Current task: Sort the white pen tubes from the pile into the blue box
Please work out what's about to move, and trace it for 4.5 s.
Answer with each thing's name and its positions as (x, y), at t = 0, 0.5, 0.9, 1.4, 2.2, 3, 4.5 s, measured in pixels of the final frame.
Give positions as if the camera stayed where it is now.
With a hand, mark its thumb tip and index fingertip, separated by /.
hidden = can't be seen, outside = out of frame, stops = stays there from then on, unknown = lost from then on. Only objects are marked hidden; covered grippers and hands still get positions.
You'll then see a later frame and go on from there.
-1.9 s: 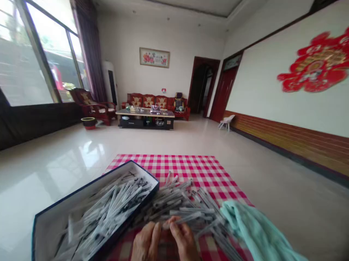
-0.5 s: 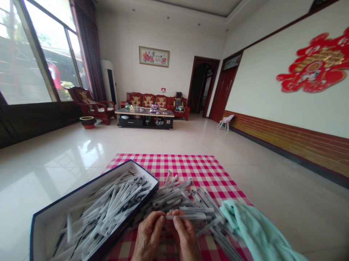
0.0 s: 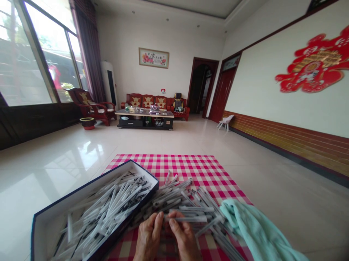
left hand: (162, 214)/(160, 229) (157, 212)/(157, 212) (126, 202)/(128, 197) (167, 225)/(172, 223) (143, 201)/(142, 202) (119, 198)/(119, 193) (168, 227)/(170, 228)
right hand: (172, 219)/(170, 216) (177, 215)/(176, 211) (176, 217)/(175, 214) (177, 218)/(175, 216) (180, 212)/(179, 210) (177, 215)/(175, 214) (176, 215)/(171, 220)

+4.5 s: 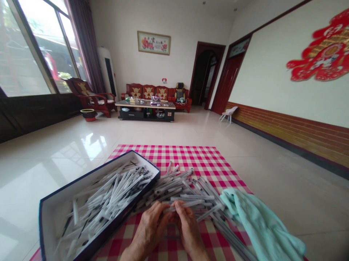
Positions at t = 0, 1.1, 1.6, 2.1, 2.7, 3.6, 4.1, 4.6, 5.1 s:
translucent white pen tube: (187, 204) (183, 205) (185, 208) (186, 208) (187, 207) (124, 189) hidden hidden hidden
translucent white pen tube: (172, 237) (172, 237) (172, 237) (172, 237) (172, 237) (172, 237) (174, 238) (166, 218) (176, 205)
left hand: (170, 213)/(171, 214) (171, 214)/(174, 212) (173, 214)/(171, 231) (167, 214)/(167, 226) (172, 215)/(174, 224) (135, 193)/(136, 188) (159, 235)/(164, 239) (148, 221)/(151, 225) (160, 212)/(161, 218)
right hand: (177, 203)/(173, 207) (181, 202)/(176, 208) (182, 203)/(178, 214) unknown

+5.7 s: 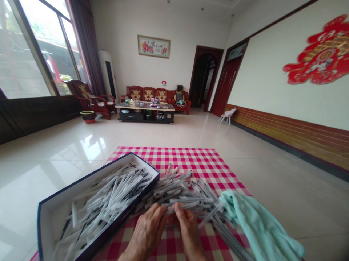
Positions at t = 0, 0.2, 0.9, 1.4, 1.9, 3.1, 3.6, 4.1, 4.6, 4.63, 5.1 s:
left hand: (165, 216)/(169, 215) (167, 216)/(169, 218) (170, 217)/(170, 229) (173, 214)/(169, 234) (171, 219)/(166, 234) (162, 207)/(165, 205) (160, 206)/(159, 221) stops
right hand: (177, 205)/(172, 209) (175, 207)/(170, 212) (178, 206)/(174, 217) (177, 207)/(173, 219) (179, 206)/(172, 212) (178, 208)/(174, 203) (176, 209)/(173, 205) stops

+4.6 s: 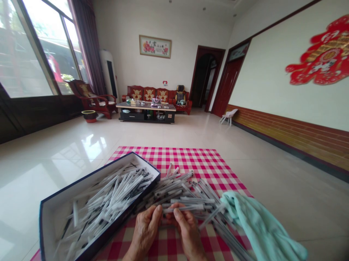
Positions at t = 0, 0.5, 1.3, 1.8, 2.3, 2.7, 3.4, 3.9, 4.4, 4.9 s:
translucent white pen tube: (183, 209) (183, 209) (183, 209) (182, 209) (183, 209) (186, 207) (187, 206) (186, 207) (192, 204) (188, 206)
left hand: (161, 207)/(159, 223) (161, 207)/(159, 223) (161, 207)/(161, 217) (161, 207)/(157, 223) (161, 208)/(160, 220) (159, 206)/(158, 218) (129, 194)/(132, 187) (163, 211)/(165, 215) (131, 195)/(133, 196) (143, 197)/(143, 192)
right hand: (177, 210)/(173, 207) (176, 210)/(173, 207) (177, 209)/(173, 207) (176, 210)/(173, 208) (177, 209)/(173, 207) (180, 206)/(176, 203) (181, 206)/(178, 203) (181, 206)/(177, 204) (187, 204)/(184, 200) (182, 206)/(178, 204)

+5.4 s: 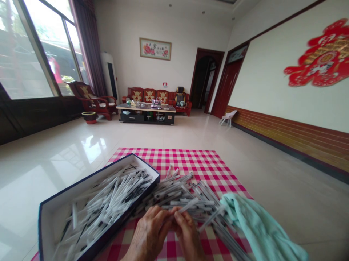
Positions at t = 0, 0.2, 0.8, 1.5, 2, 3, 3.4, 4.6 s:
translucent white pen tube: (183, 210) (176, 216) (182, 208) (186, 210) (192, 212) (171, 231) (176, 214) hidden
left hand: (169, 219)/(173, 218) (166, 212)/(167, 207) (169, 210)/(169, 216) (182, 226)/(185, 235) unknown
right hand: (177, 212)/(173, 213) (176, 217)/(170, 228) (180, 212)/(173, 207) (188, 204)/(184, 208) (195, 205)/(188, 222) (214, 182)/(209, 192) (187, 205)/(176, 204) (192, 207)/(188, 202)

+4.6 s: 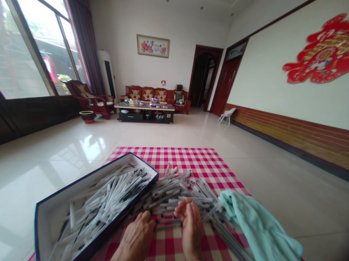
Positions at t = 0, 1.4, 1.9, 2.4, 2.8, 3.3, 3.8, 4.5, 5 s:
translucent white pen tube: (162, 225) (167, 231) (182, 206) (181, 205) (181, 206) (182, 206) stops
left hand: (149, 229)/(154, 233) (153, 201)/(156, 196) (162, 207)/(163, 205) (163, 211)/(164, 212) (161, 209)/(162, 222) (164, 210)/(165, 215) (158, 206)/(156, 219) (135, 195)/(135, 186) (164, 211)/(165, 212)
right hand: (190, 205)/(186, 200) (168, 225)/(160, 233) (173, 208)/(170, 202) (174, 204)/(170, 205) (172, 206)/(168, 208) (173, 205)/(169, 206) (178, 203)/(174, 201) (176, 204)/(172, 203) (176, 204)/(172, 204)

